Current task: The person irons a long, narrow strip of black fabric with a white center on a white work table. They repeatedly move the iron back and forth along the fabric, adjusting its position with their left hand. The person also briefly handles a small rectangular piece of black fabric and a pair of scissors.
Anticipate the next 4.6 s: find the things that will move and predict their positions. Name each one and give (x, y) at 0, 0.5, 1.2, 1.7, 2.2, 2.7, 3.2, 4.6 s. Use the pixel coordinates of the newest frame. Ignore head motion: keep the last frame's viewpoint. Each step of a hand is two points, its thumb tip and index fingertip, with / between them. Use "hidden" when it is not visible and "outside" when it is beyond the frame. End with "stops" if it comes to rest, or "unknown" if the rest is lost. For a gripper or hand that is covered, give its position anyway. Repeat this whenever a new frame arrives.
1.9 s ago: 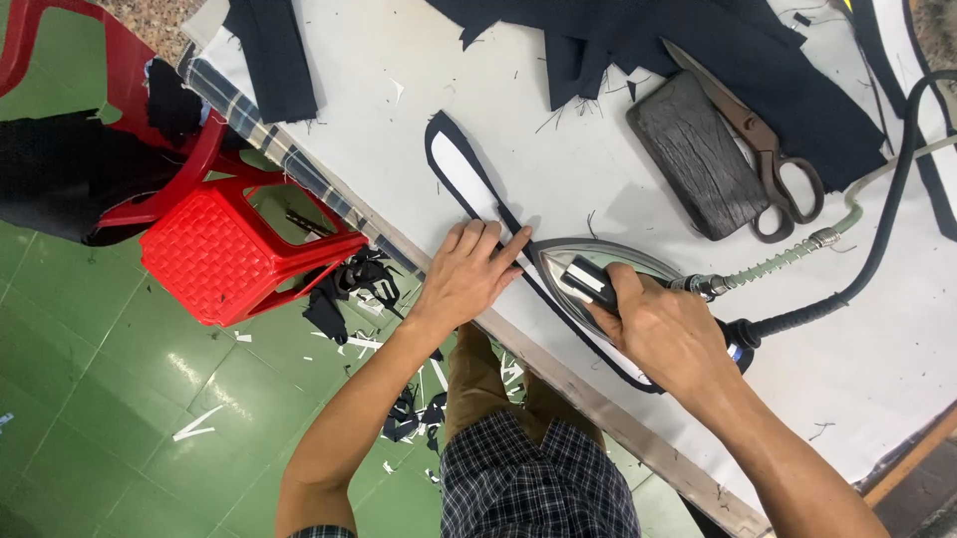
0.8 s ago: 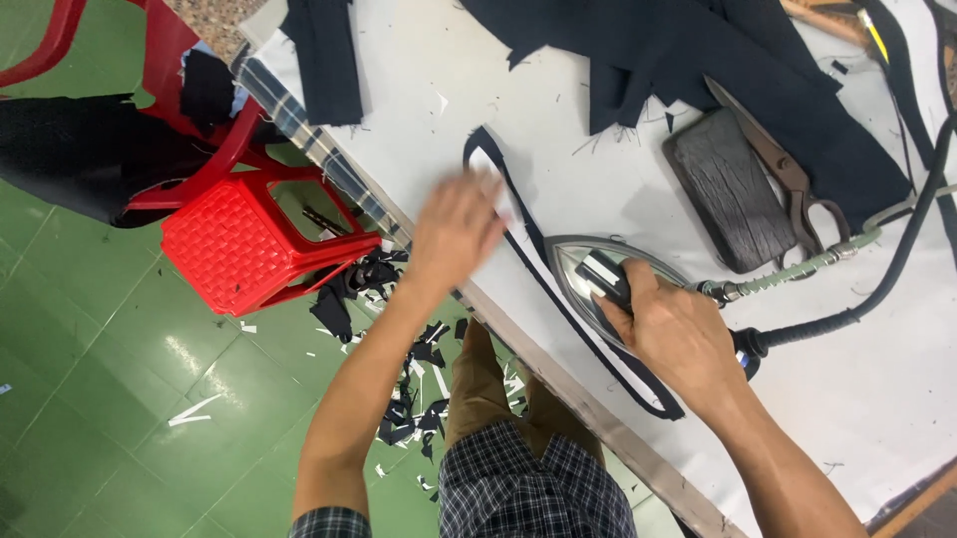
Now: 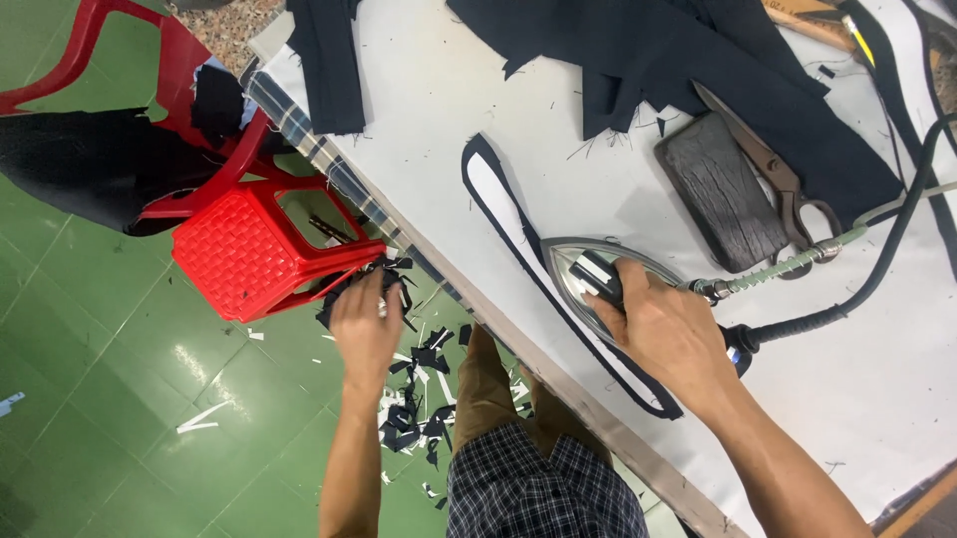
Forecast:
steam iron with black handle: (632, 302) (630, 301) (614, 274) (602, 256) (593, 253) (583, 239) (582, 236) (562, 199)
left hand: (400, 285)/(384, 270) (532, 262)/(536, 229) (517, 235)/(523, 217) (512, 248)/(511, 213) (503, 206)/(501, 192) (500, 231)/(497, 199) (490, 207)/(489, 181) (479, 210)/(479, 167)
right hand: (600, 302)/(623, 277) (594, 308)/(620, 267) (585, 278)/(604, 254) (571, 247)/(597, 225) (565, 252)/(588, 231) (554, 233)/(577, 213) (552, 234)/(576, 212) (515, 184)/(556, 163)

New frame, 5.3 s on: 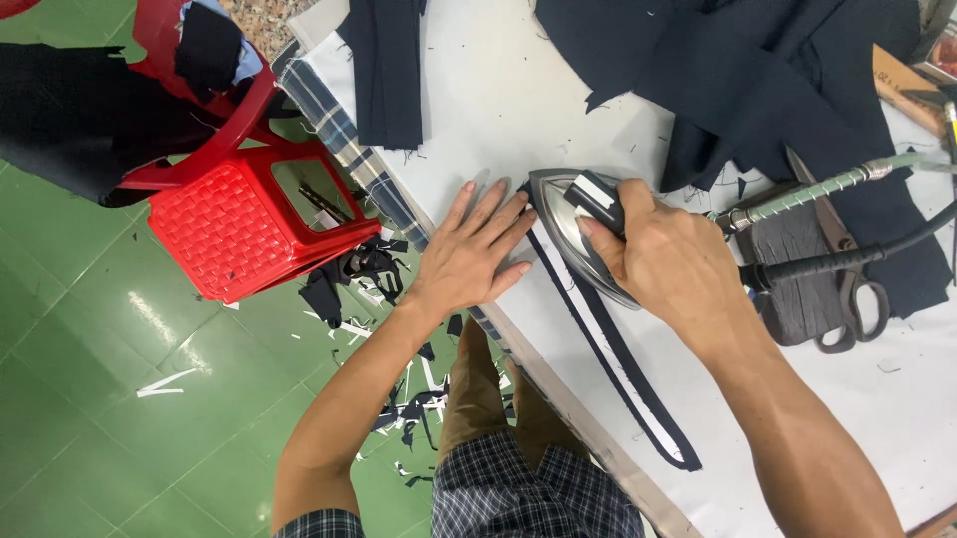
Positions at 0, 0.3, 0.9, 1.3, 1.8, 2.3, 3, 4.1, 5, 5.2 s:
dark rectangular pressing block: (788, 265) (788, 265) (798, 271) (783, 339) (780, 341) (778, 335) (785, 339) (397, 315) (412, 280) (432, 299)
left hand: (534, 265)/(538, 212) (535, 288)/(533, 246) (779, 333)/(808, 273) (778, 351)/(791, 311) (756, 350)/(792, 316) (743, 360)/(776, 326) (721, 367)/(745, 338) (357, 289)/(396, 272) (364, 265)/(437, 249) (385, 290)/(455, 265)
right hand: (589, 230)/(630, 209) (575, 227)/(614, 208) (568, 227)/(601, 218) (568, 229)/(601, 218) (570, 224)/(602, 215) (570, 225)/(606, 216) (578, 230)/(592, 179) (573, 229)/(612, 216) (572, 239)/(608, 212) (573, 237)/(609, 213)

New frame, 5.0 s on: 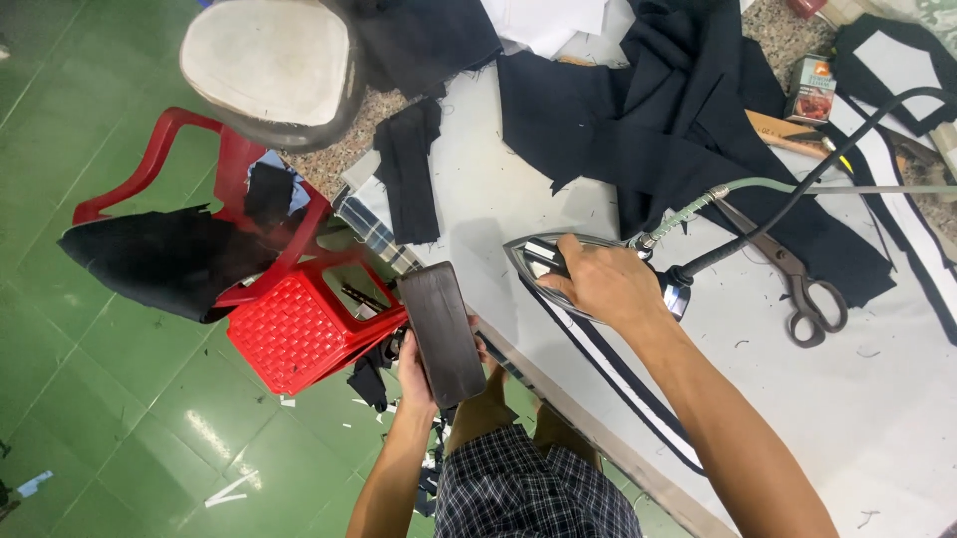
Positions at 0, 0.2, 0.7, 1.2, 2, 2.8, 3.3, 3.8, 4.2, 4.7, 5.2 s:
steam iron with black handle: (594, 278) (595, 279) (597, 281) (592, 277) (622, 301) (765, 387) stops
dark rectangular pressing block: (443, 335) (460, 347) (475, 320) (461, 291) (514, 245) (564, 298) (561, 299) (561, 299) (561, 298) (566, 262) (556, 208)
left hand: (407, 329)/(459, 309) (424, 346)/(474, 320) (496, 342)/(466, 311) (483, 309)/(455, 281) (522, 275)/(529, 233) (531, 303)/(602, 293) (528, 304)/(599, 292) (533, 309)/(599, 292) (530, 306)/(598, 293) (532, 270)/(605, 255) (557, 359)/(550, 303)
right hand: (550, 283)/(573, 261) (550, 282)/(574, 261) (546, 281)/(564, 248) (547, 278)/(570, 255) (577, 303)/(592, 288) (730, 384)/(754, 372) (734, 383)/(754, 370) (737, 384)/(755, 370) (734, 379)/(755, 366) (736, 377)/(759, 371) (738, 381)/(751, 345)

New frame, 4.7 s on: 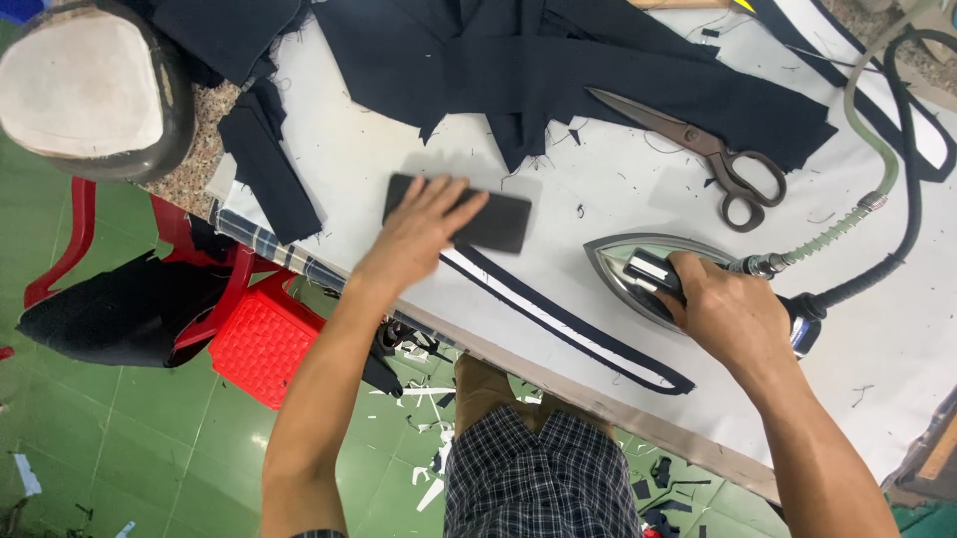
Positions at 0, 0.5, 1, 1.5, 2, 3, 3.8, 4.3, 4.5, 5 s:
steam iron with black handle: (697, 290) (688, 292) (589, 283) (583, 290) (584, 297) (593, 308) (595, 307) (709, 360) (736, 393) (817, 404)
dark rectangular pressing block: (458, 214) (431, 157) (433, 158) (429, 171) (411, 228) (406, 228) (409, 226) (469, 263) (533, 291) (643, 377)
left hand: (416, 233)/(488, 195) (479, 318)/(458, 261) (451, 201)/(455, 147) (457, 199)/(461, 144) (446, 251)/(443, 201) (436, 256)/(435, 201) (432, 262)/(434, 203) (483, 301)/(504, 253) (540, 327)/(573, 288) (625, 404)/(671, 389)
right hand: (665, 288)/(687, 275) (653, 295)/(666, 250) (537, 302)/(559, 256) (534, 308)/(558, 277) (530, 313)/(557, 286) (533, 331)/(558, 299) (558, 313)/(559, 294) (677, 368)/(679, 344) (709, 399)/(718, 370) (799, 386)/(832, 368)

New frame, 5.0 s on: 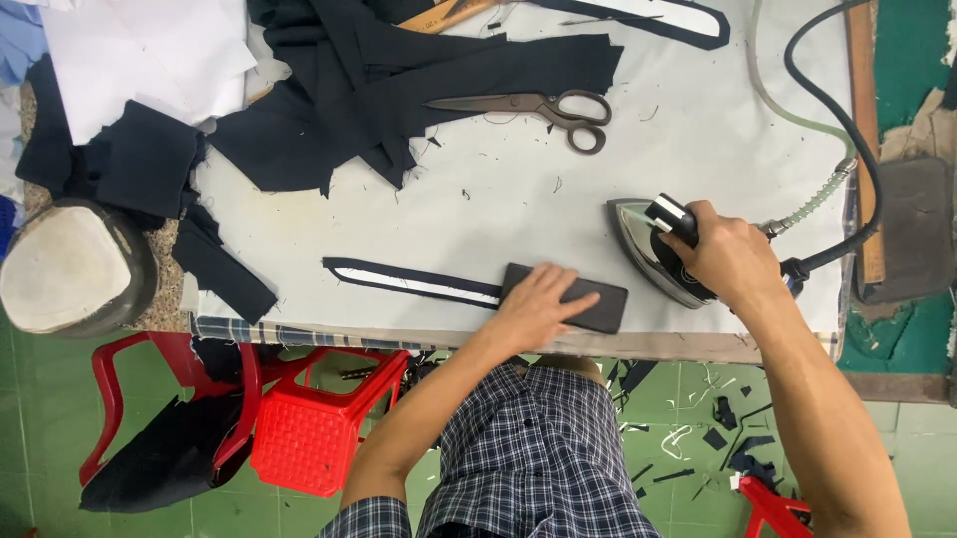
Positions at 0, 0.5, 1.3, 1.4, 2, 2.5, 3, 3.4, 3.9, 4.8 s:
steam iron with black handle: (700, 254) (694, 232) stops
narrow black fabric strip with white center: (467, 291) (463, 289) (469, 277) (492, 239) (484, 177) (420, 246) stops
dark rectangular pressing block: (564, 299) (476, 189) stops
plain black fabric strip: (493, 72) (493, 72) (493, 72) (493, 72) (493, 72) (460, 101) (443, 198) (463, 279) (481, 291) (464, 289)
left hand: (568, 330)/(595, 300) (535, 309)/(531, 282) (537, 281)/(534, 274) (525, 225)/(513, 215) (371, 146)/(375, 154) (333, 265)/(364, 272) (364, 199)/(437, 174) (333, 276)/(326, 264) (356, 306)/(359, 309) (335, 269)/(311, 246)
right hand: (672, 245)/(692, 220) (664, 214)/(704, 187) (647, 249)/(694, 202) (572, 270)/(622, 190) (569, 200)/(562, 194) (559, 55)/(569, 52) (399, 168)/(405, 139) (574, 277)/(584, 250) (591, 286)/(608, 256) (511, 244)/(507, 203)

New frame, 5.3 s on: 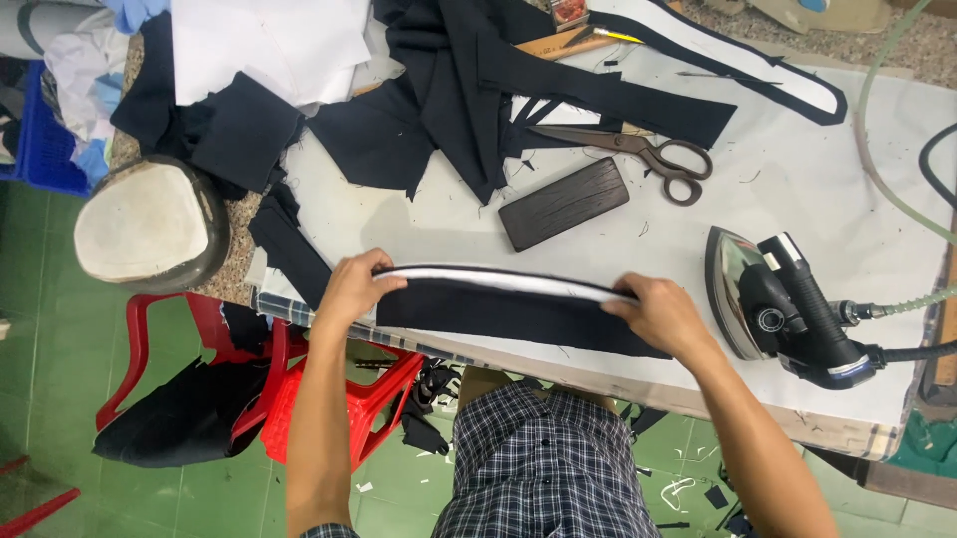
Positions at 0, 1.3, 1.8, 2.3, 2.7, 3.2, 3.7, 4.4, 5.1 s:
narrow black fabric strip with white center: (505, 278) (535, 304) (541, 292) (541, 292) (541, 292) (539, 285) (540, 300) outside outside
plain black fabric strip: (523, 315) (523, 315) (523, 315) (523, 315) (523, 315) (531, 309) (537, 315) outside outside
plain black fabric strip: (606, 91) (606, 91) (588, 94) (585, 62) (631, 8) outside stops
wider black fabric strip with white center: (721, 52) (721, 52) (721, 52) (721, 52) (721, 52) (721, 52) (721, 52) (721, 52) outside
left hand: (405, 288)/(392, 276) (436, 322)/(429, 303) (493, 251)/(485, 224) (561, 156)/(600, 176) outside (467, 227)/(464, 212) (449, 328)/(438, 314) outside (556, 196)/(558, 172)
right hand: (608, 309)/(617, 293) (632, 313)/(645, 296) (669, 135)/(683, 92) (638, 122)/(637, 120) (730, 15)/(732, 9) (633, 288)/(634, 261) (631, 306)/(637, 302) (768, 19)/(802, 1) outside

